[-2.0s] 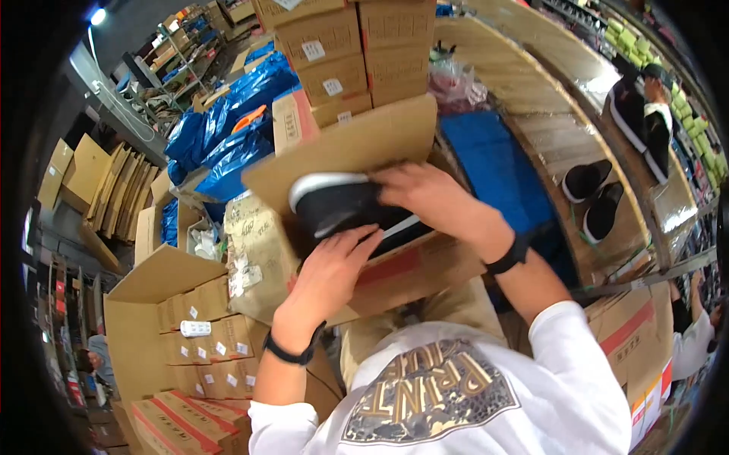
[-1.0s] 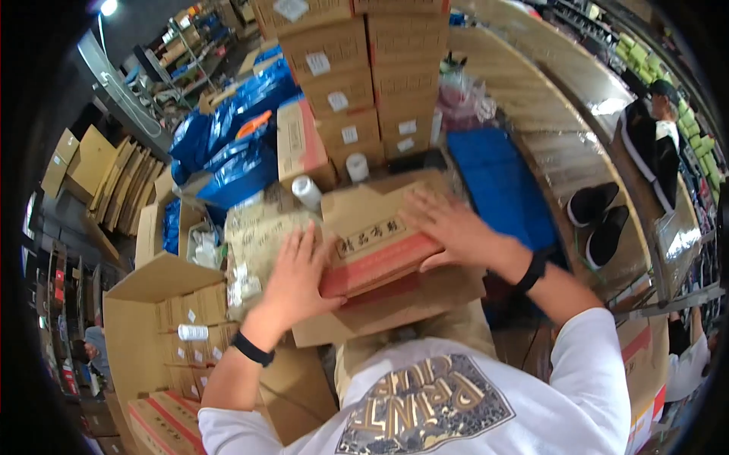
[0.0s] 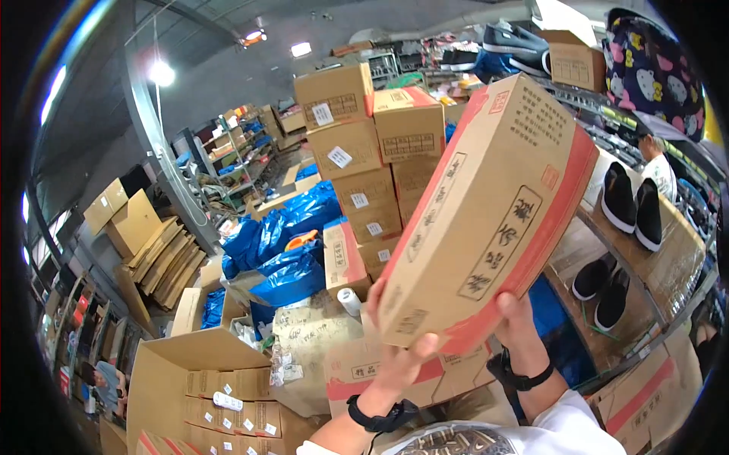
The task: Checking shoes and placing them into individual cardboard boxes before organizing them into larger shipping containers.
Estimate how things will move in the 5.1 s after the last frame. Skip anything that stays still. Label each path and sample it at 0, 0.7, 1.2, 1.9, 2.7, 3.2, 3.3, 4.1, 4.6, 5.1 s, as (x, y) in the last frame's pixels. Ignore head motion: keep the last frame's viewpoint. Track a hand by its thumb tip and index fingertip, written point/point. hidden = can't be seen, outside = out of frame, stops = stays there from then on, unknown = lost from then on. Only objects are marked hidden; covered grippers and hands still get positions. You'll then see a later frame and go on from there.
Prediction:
brown shoebox with red stripe: (484, 216) (418, 87) (402, 80) stops
brown shoebox with red stripe: (404, 373) (404, 373) (404, 373) (404, 373) (399, 345) (395, 348) (387, 345) (381, 362) (400, 320) (399, 330)
left hand: (420, 338)/(364, 280) (286, 281)/(265, 249) (321, 150)/(324, 145) (347, 212)/(330, 189) (307, 367)/(313, 359) (305, 351)/(318, 333) (286, 349)/(314, 334) (358, 367)/(361, 345) (367, 366)/(360, 359) (378, 375)/(369, 375)
right hand: (512, 290)/(507, 246) (449, 67)/(444, 67) (433, 142)/(447, 123) (452, 174)/(457, 157) (471, 348)/(470, 340) (415, 352)/(426, 346) (413, 334)/(425, 332) (454, 331)/(450, 307) (525, 290)/(532, 267) (589, 274)/(604, 272)

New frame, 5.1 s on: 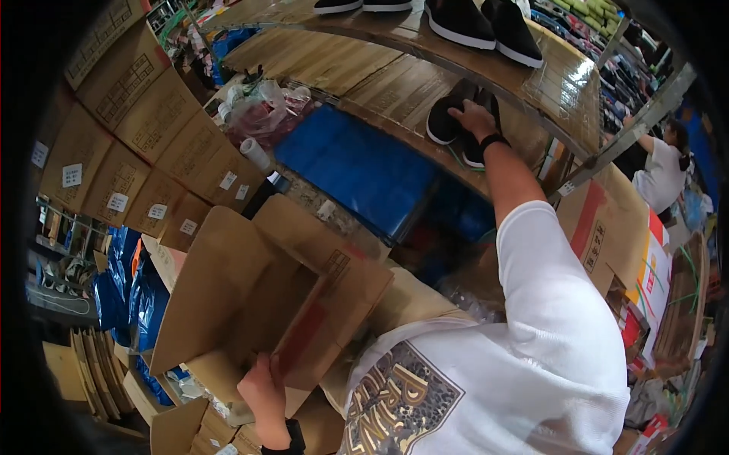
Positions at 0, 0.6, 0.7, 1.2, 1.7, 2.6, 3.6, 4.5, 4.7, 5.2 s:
brown shoebox with red stripe: (251, 301) (214, 365) (214, 365) (214, 365) (214, 365) (239, 353) hidden hidden hidden hidden
black shoe with orange sole: (449, 114) (324, 267) (253, 293) (278, 315) (276, 329) hidden hidden hidden hidden hidden
black shoe with orange sole: (481, 134) (357, 182) (350, 216) (199, 299) (249, 312) hidden hidden hidden hidden hidden
left hand: (274, 355)/(268, 361) (314, 327)/(310, 286) (254, 342)/(234, 310) (266, 347)/(258, 325) (225, 382)/(210, 366) (265, 370)/(238, 338) (200, 401)/(112, 339) (238, 395)/(216, 382) (256, 387)/(235, 374) (278, 367)/(268, 351)
right hand: (446, 109)/(464, 102) (336, 190)/(307, 185) (356, 202)/(320, 196) (242, 305)/(226, 292) (293, 235)/(279, 224) (327, 260)/(287, 239) unknown

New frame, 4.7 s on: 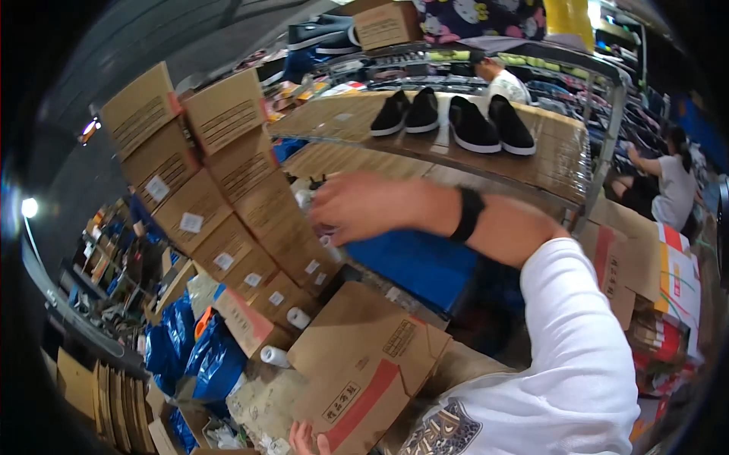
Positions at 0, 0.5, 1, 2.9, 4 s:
black shoe with white sole edge: (473, 125) (473, 125) (465, 128) (501, 229) (501, 229)
black shoe with white sole edge: (511, 125) (511, 125) (501, 132) (538, 237) (538, 237)
shoe with dark sole and white rim: hidden hidden hidden (330, 365) (468, 270)
left hand: (323, 435)/(301, 424) (345, 422)/(338, 407) (347, 432)/(335, 421) (339, 381)/(350, 368) (425, 306)/(428, 295)
right hand: (342, 238)/(321, 222) (492, 101)/(488, 72) (458, 117)/(462, 106) (374, 393)/(354, 383) (491, 311)/(487, 287)

